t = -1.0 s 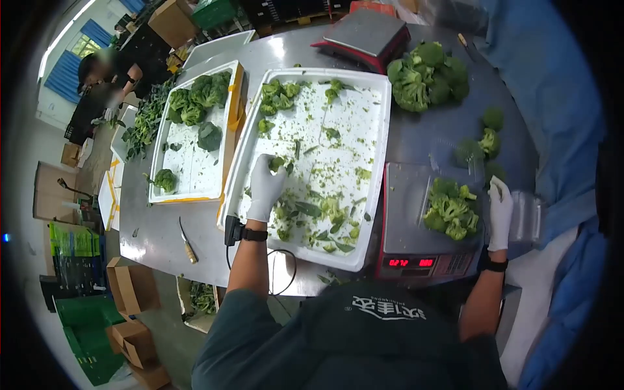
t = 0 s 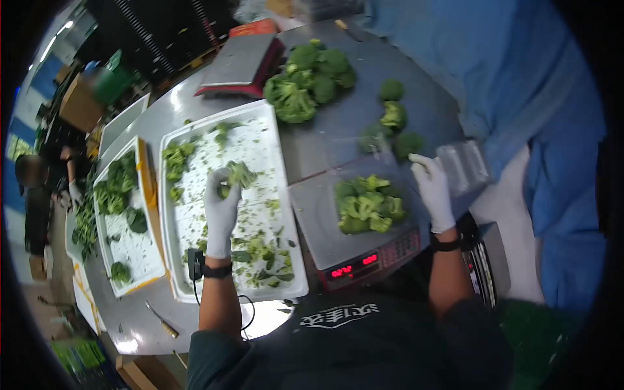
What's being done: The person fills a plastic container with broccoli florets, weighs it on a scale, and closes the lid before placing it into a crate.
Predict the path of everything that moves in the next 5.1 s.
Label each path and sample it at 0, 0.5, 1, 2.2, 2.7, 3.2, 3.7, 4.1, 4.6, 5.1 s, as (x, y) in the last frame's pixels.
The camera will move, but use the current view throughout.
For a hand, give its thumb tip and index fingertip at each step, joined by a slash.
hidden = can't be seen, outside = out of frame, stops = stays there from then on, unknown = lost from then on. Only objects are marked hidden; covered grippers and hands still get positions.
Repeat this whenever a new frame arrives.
clear plastic clamshell container: (369, 204) (369, 204) (369, 204) (369, 204) (369, 204) (369, 204) (369, 204) (357, 198) (360, 195) (363, 197)
broccoli floret with pale stem: (237, 176) (405, 178) hidden hidden hidden hidden hidden hidden hidden hidden
small broccoli floret: (222, 133) (222, 133) (222, 133) (222, 133) (220, 130) (221, 148) (380, 196) hidden hidden hidden
left hand: (237, 184)/(231, 173) (377, 199)/(372, 170) (370, 206)/(373, 177) (161, 185)/(161, 182) (217, 133)/(210, 125) (218, 150)/(216, 142) (374, 205)/(392, 196) (329, 202)/(337, 183) (313, 234)/(320, 235) (336, 227)/(334, 234)
right hand: (415, 167)/(412, 158) (404, 191)/(412, 165) (393, 214)/(393, 192) (415, 171)/(412, 160) (414, 172)/(411, 159) (418, 173)/(417, 160) (418, 176)/(417, 164) (404, 148)/(402, 141) (387, 144)/(389, 127) (413, 219)/(409, 207)

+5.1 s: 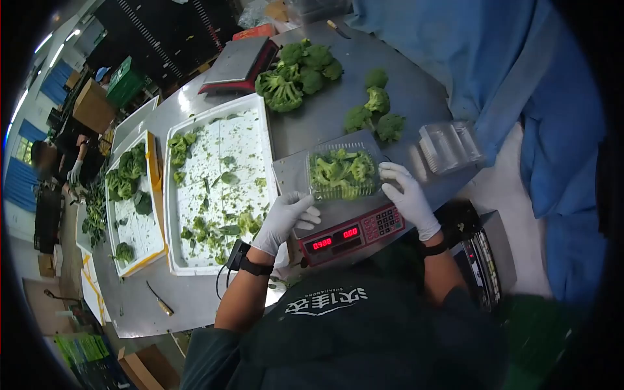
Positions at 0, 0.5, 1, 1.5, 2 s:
clear plastic clamshell container: (342, 173) (342, 176) (344, 205) (326, 319) (365, 350)
left hand: (310, 194)/(311, 203) (310, 202)/(316, 210) (311, 239)/(315, 249) (327, 318)/(360, 294) (376, 372)/(395, 345)
right hand: (386, 186)/(382, 175) (380, 187)/(373, 197) (382, 229)/(378, 239) (363, 338)/(359, 347) (370, 378)/(369, 382)

